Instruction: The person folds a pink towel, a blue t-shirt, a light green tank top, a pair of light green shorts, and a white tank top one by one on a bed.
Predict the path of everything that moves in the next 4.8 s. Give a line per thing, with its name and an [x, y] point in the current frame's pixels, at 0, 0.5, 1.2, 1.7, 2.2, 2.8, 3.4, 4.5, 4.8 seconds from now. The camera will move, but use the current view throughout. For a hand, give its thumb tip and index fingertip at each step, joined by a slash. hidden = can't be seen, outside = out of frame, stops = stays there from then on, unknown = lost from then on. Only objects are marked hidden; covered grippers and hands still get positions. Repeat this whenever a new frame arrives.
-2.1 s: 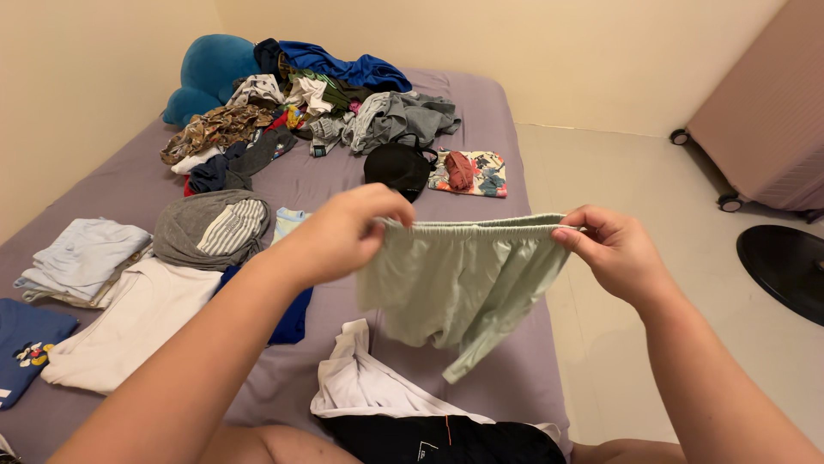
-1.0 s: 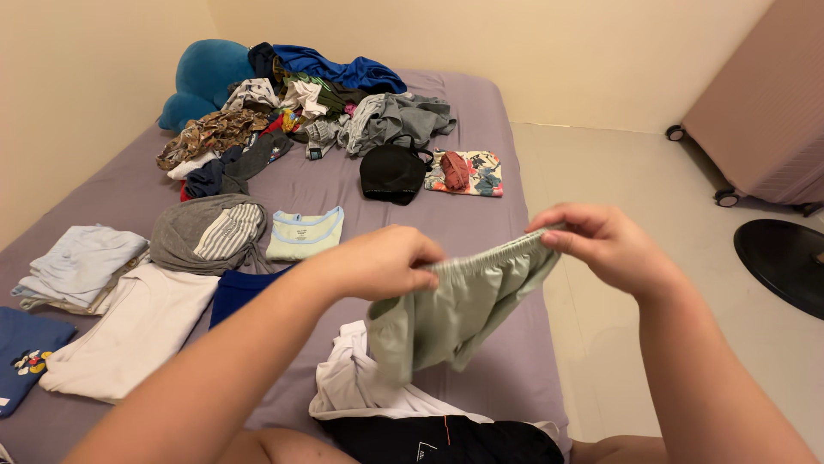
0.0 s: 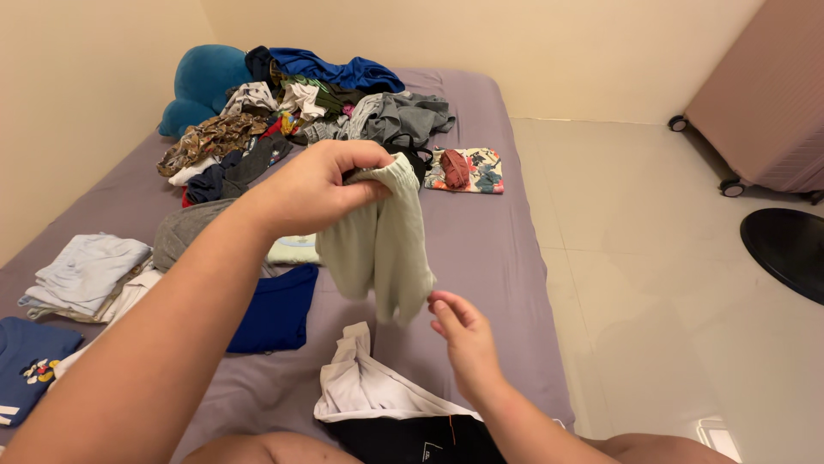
light green shorts: [380, 242] [359, 273] [395, 260] [381, 255] [298, 255] [313, 266] [350, 248] [424, 175] [422, 257]
left hand: [386, 194]/[400, 187] [363, 190]/[378, 181] [318, 194]/[336, 179] [307, 187]/[334, 175] [301, 185]/[333, 178] [297, 190]/[329, 180] [255, 208]/[284, 194] [353, 187]/[362, 170] [353, 279]/[364, 271]
right hand: [440, 304]/[430, 296] [420, 283]/[365, 306] [516, 243]/[496, 232] [492, 243]/[475, 254] [408, 314]/[394, 319] [378, 296]/[342, 317] [463, 230]/[451, 244] [504, 180]/[496, 170] [475, 299]/[464, 290]

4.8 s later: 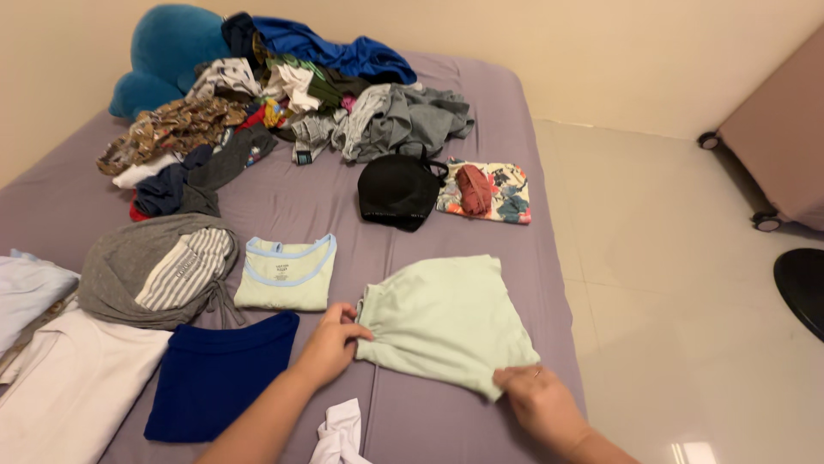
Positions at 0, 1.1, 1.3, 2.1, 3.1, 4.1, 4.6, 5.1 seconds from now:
light green shorts: [445, 322] [445, 315] [443, 310] [434, 312] [427, 310] [472, 317] [478, 308] [475, 314]
left hand: [355, 343]/[370, 334] [361, 288]/[351, 279] [365, 290]/[349, 278] [362, 288]/[349, 290] [360, 295]/[351, 304] [470, 277]/[454, 263] [497, 294]/[489, 280] [478, 330]/[468, 293]
right hand: [514, 388]/[500, 375] [488, 248]/[499, 250] [483, 242]/[490, 232] [522, 360]/[501, 342] [494, 310]/[493, 300] [492, 299]/[491, 281] [535, 296]/[534, 276] [478, 312]/[494, 282]

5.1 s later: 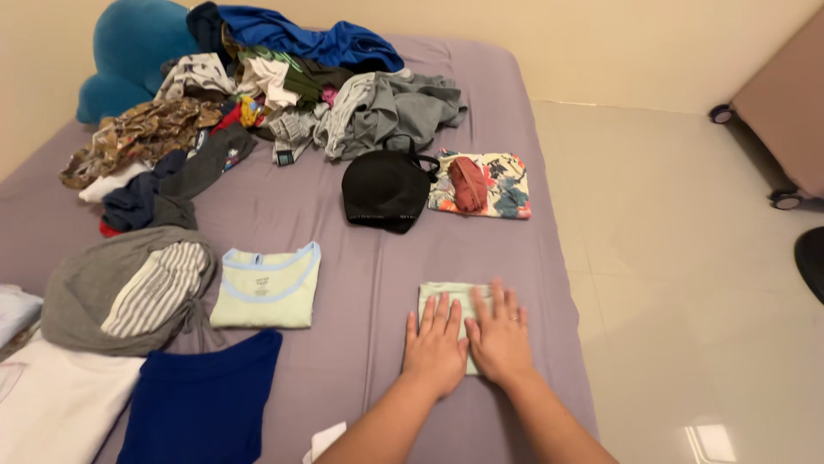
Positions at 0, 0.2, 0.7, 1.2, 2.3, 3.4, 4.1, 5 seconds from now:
light green shorts: [461, 325] [461, 319] [359, 294] [235, 279] [252, 295] stops
white tank top: [326, 443] [326, 443] hidden hidden outside outside outside [470, 289]
left hand: [467, 339]/[455, 298] [461, 335]/[419, 287] [343, 295]/[337, 271] [210, 295]/[192, 290] outside outside outside [79, 54]/[130, 50]
right hand: [467, 318]/[484, 285] [474, 325]/[518, 312] [387, 293]/[384, 266] [260, 254]/[269, 231] outside outside [797, 410]/[719, 378] outside

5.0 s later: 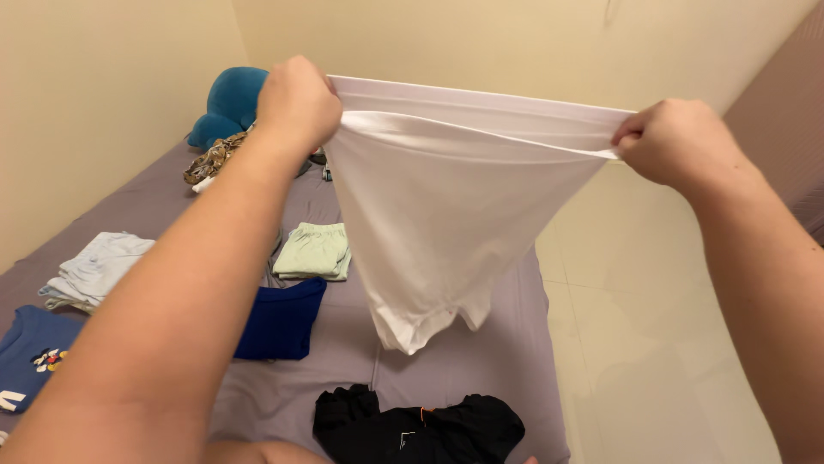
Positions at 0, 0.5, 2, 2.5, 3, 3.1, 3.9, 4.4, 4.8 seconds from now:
white tank top: [444, 200] [478, 181] [200, 145] [372, 304] [430, 313] [430, 313] [425, 316] stops
left hand: [317, 98]/[328, 98] [340, 132]/[339, 138] unknown
right hand: [634, 140]/[624, 143] [626, 139]/[646, 135] [393, 80]/[390, 70] [479, 231]/[474, 228] [547, 278]/[543, 267] [542, 291]/[547, 282] [531, 414]/[541, 422] [530, 423]/[533, 413] [525, 436]/[524, 415]

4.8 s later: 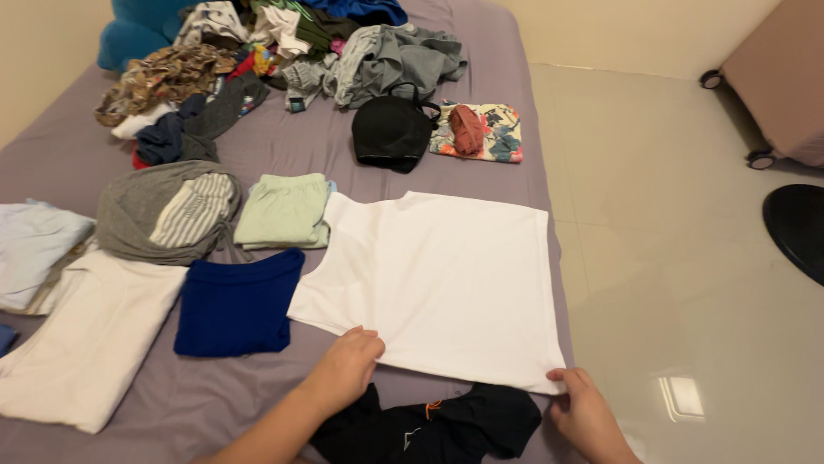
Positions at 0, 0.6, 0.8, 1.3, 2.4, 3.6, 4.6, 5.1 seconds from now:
white tank top: [435, 286] [446, 250] [439, 248] [434, 252] [442, 271] [441, 268] [445, 278] [441, 292]
left hand: [374, 358]/[377, 352] [386, 275]/[376, 259] [318, 292]/[322, 273] [305, 268]/[305, 277] [317, 301]/[309, 312] [398, 279]/[386, 246] [418, 284]/[425, 274] [327, 237]/[311, 234]
right hand: [552, 402]/[549, 379] [546, 274]/[543, 280] [542, 303]/[540, 306] [559, 299]/[552, 309] [571, 306]/[565, 321] [547, 286]/[562, 258] [555, 298]/[550, 291] [548, 286]/[553, 298]

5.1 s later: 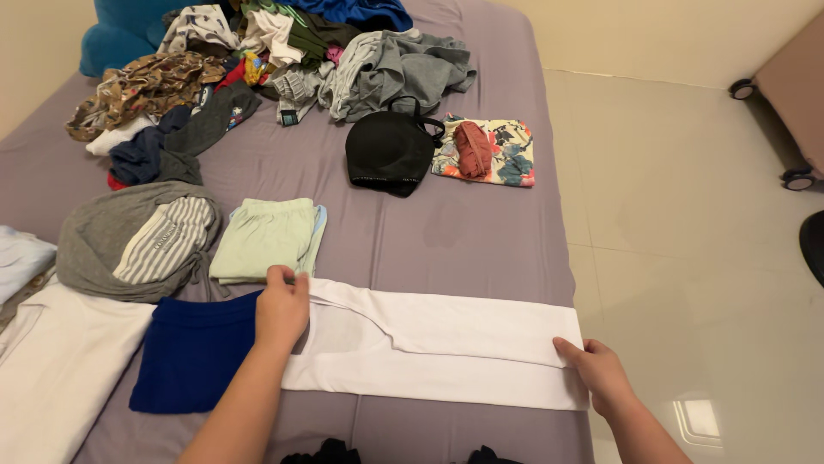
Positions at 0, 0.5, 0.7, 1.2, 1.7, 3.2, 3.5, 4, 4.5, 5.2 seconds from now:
white tank top: [434, 347] [432, 342] [432, 342] [432, 344] [441, 342] [399, 341] [398, 342] [429, 339] [380, 335] [374, 331]
left hand: [305, 280]/[288, 276] [303, 299]/[298, 286] [305, 295]/[313, 280] [303, 284]/[306, 270] [412, 312]/[406, 271] [402, 328]/[395, 322] [386, 329]/[378, 318] [353, 312]/[357, 306] [360, 313]/[360, 309] [341, 318]/[332, 314]
right hand: [558, 339]/[564, 349] [565, 336]/[562, 338] [568, 339]/[587, 313] [571, 341]/[569, 323] [573, 346]/[574, 320] [436, 360]/[438, 323] [454, 346]/[478, 308] [510, 331]/[510, 324] [407, 330]/[412, 309] [392, 326]/[410, 310]

